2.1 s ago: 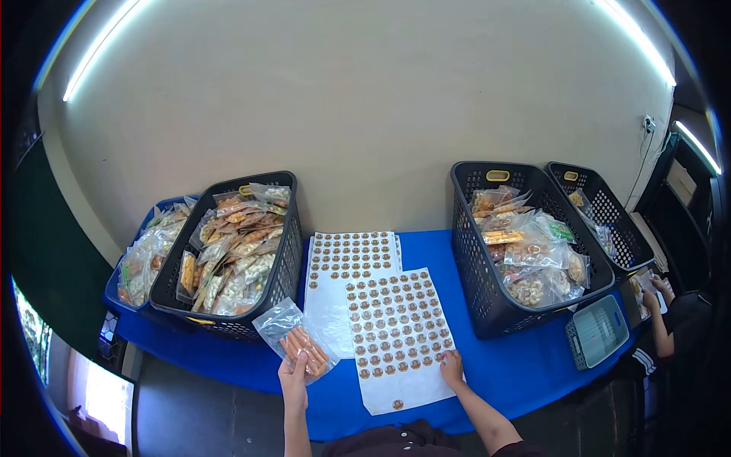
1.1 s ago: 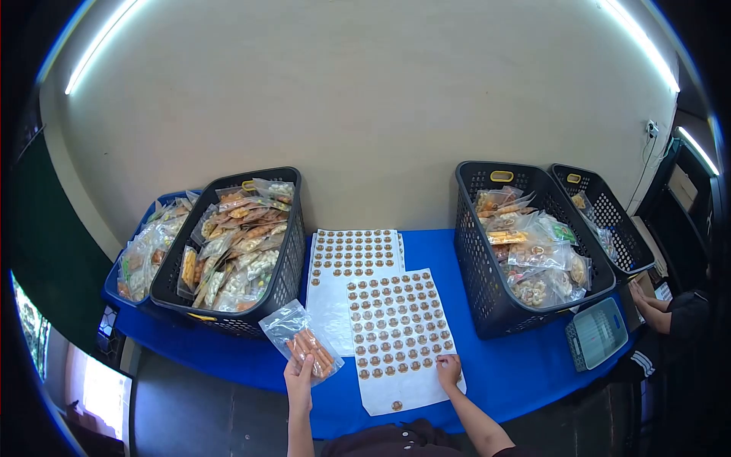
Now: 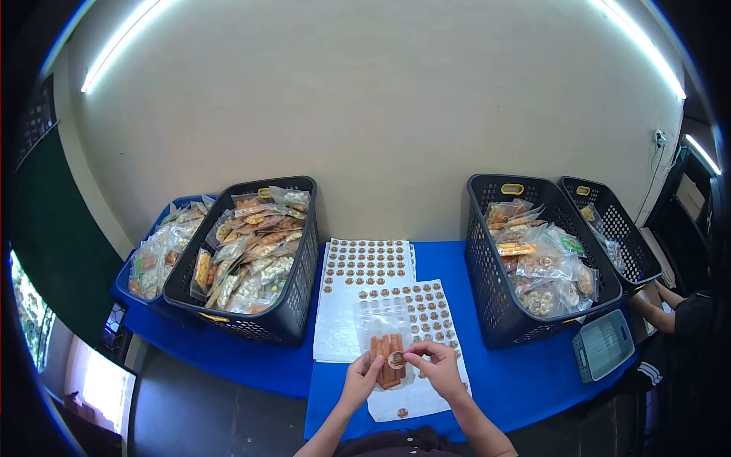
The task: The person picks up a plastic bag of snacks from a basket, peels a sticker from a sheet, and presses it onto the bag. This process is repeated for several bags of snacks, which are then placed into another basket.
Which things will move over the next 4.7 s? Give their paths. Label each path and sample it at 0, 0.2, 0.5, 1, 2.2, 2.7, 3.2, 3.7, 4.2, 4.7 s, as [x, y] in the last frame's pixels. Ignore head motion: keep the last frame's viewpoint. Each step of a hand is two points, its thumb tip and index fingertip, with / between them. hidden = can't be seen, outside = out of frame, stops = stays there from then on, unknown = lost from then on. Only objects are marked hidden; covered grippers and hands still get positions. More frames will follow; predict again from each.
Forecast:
clear bag of orange snack sticks: [385, 345] [391, 350] [393, 350] [393, 351] [397, 347] [398, 349] [405, 350] [402, 347] [397, 354] [399, 354]
left hand: [379, 357]/[384, 351] [381, 360]/[389, 357] [388, 363]/[394, 356] [395, 367]/[395, 359] [391, 360]/[396, 356] [394, 357]/[394, 350] [396, 354]/[398, 351] [392, 349]/[396, 351] [392, 349]/[396, 356] [391, 358]/[393, 361]

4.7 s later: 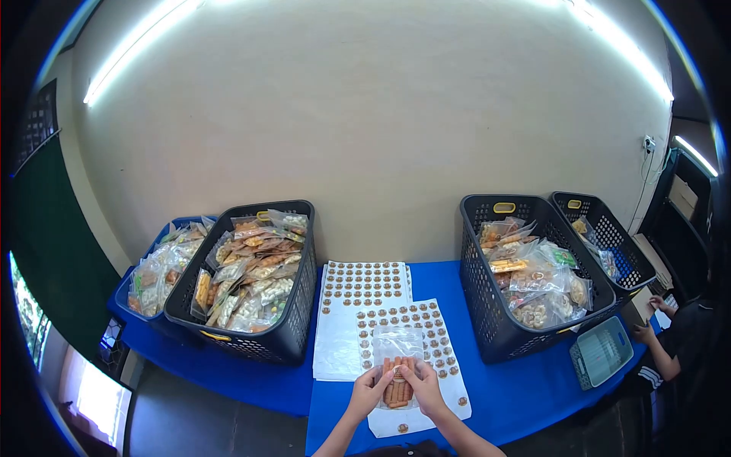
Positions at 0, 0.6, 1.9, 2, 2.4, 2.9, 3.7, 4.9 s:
clear bag of orange snack sticks: [397, 368] [397, 365] [400, 369] [403, 368] [407, 371] [411, 368] [398, 369] [375, 372]
left hand: [390, 372]/[392, 375] [389, 370]/[389, 370] [396, 372]/[392, 369] [404, 375]/[398, 369] [405, 381]/[406, 372] [410, 380]/[408, 372] [395, 368]/[392, 376] [353, 352]/[355, 357]
right hand: [403, 367]/[399, 362] [398, 376]/[399, 363] [405, 382]/[408, 367] [408, 379]/[411, 367] [414, 376]/[415, 375] [417, 375]/[422, 376] [400, 383]/[403, 369] [390, 388]/[398, 395]

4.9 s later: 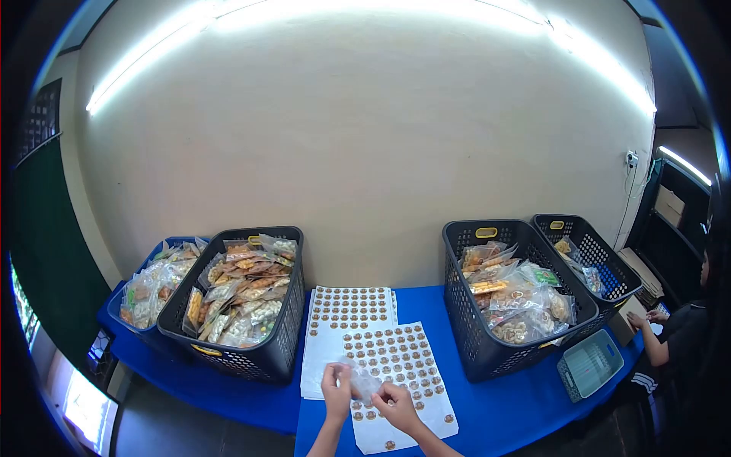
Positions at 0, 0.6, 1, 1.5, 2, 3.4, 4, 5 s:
clear bag of orange snack sticks: [359, 384] [358, 394] [358, 392] [358, 394] [354, 398] [384, 359] [518, 267] [526, 292]
large black perforated basket of snack bags: [238, 304] [238, 304] [238, 304] [238, 304] [238, 304] [238, 304] [238, 304] [229, 344]
left hand: [338, 365]/[340, 370] [350, 382]/[350, 387] [334, 371]/[340, 371] [350, 381]/[351, 380] [353, 375]/[350, 377] [363, 379]/[370, 375] [305, 355]/[305, 346] [264, 406]/[245, 408]
right hand: [373, 399]/[381, 406] [371, 407]/[372, 400] [375, 393]/[370, 392] [364, 391]/[371, 374] [366, 399]/[373, 400] [389, 382]/[385, 389] [499, 293]/[488, 295] [485, 347]/[481, 341]

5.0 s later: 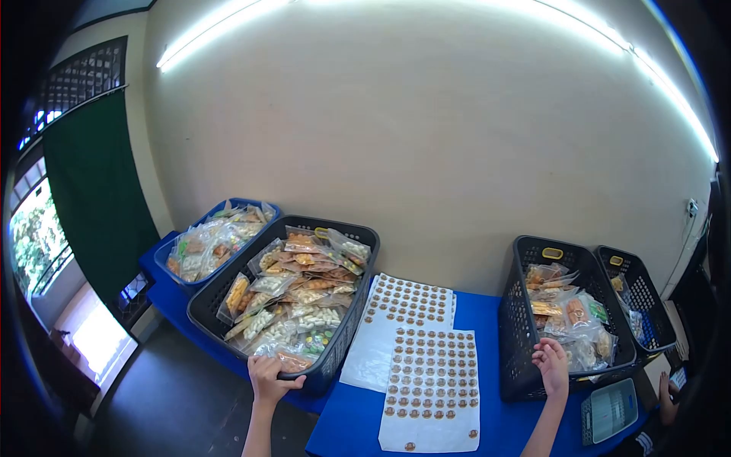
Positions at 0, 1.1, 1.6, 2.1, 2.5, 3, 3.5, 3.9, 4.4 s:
clear bag of pale curved snacks: hidden [319, 293] [450, 371] [447, 395] [386, 375] [381, 371] stops
large black perforated basket of snack bags: [288, 303] [299, 313] stops
left hand: [306, 376]/[282, 374] [311, 296]/[315, 291] [409, 387]/[417, 379] [438, 408]/[437, 395] [389, 392]/[385, 379] [383, 386]/[376, 373] stops
right hand: [548, 346]/[545, 340] [460, 402]/[453, 401] [452, 391]/[440, 387] [454, 401]/[450, 401] [462, 416]/[469, 411] stops

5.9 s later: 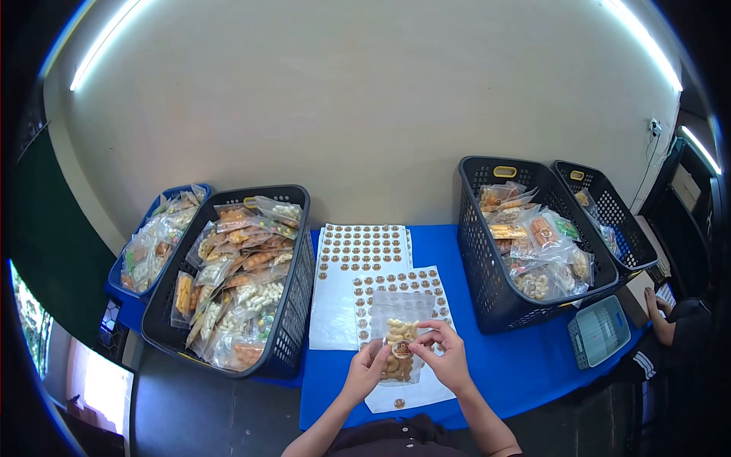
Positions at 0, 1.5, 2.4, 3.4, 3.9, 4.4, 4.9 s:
clear bag of pale curved snacks: [400, 338] [392, 334] [395, 338] [397, 333] [389, 330] [385, 331] [382, 334]
round brown sticker: [402, 348] [388, 343] [393, 345] [397, 338] [392, 338] [388, 338] [384, 338]
left hand: [387, 348]/[391, 343] [392, 357]/[387, 342] [387, 343]/[387, 346] [390, 343]/[392, 338] [392, 346]/[388, 330] [382, 332]/[388, 330] [375, 336]/[382, 334]
right hand: [412, 347]/[419, 328] [398, 341]/[413, 319] [396, 349]/[401, 332] [404, 332]/[405, 329] [393, 330]/[396, 330] [391, 328]/[394, 329] [390, 331]/[390, 333]

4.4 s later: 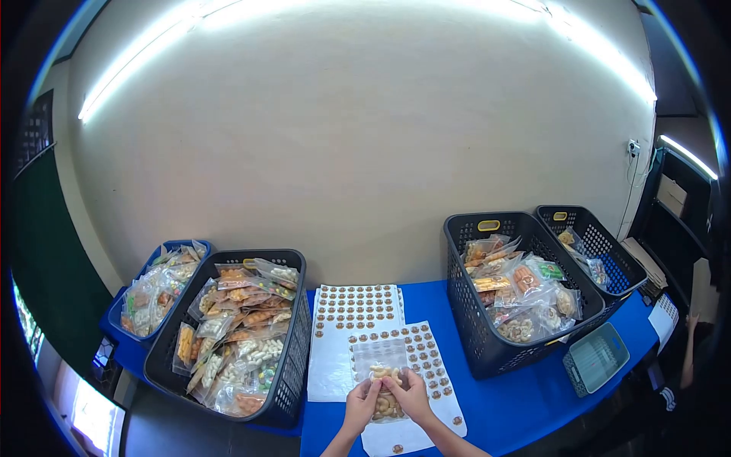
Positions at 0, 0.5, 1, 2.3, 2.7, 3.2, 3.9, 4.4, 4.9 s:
left hand: [379, 383]/[385, 381] [373, 386]/[380, 385] [372, 382]/[379, 381] [394, 402]/[389, 388] [395, 406]/[392, 390] [386, 394]/[387, 390] [373, 387]/[377, 389] [371, 384]/[375, 385] [374, 389]/[376, 387]
right hand: [388, 379]/[390, 380] [386, 382]/[387, 384] [387, 389]/[389, 380] [399, 386]/[399, 388] [396, 390]/[397, 390] [396, 390]/[396, 391] [384, 392]/[384, 380] [377, 393]/[384, 377] [381, 387]/[382, 380]

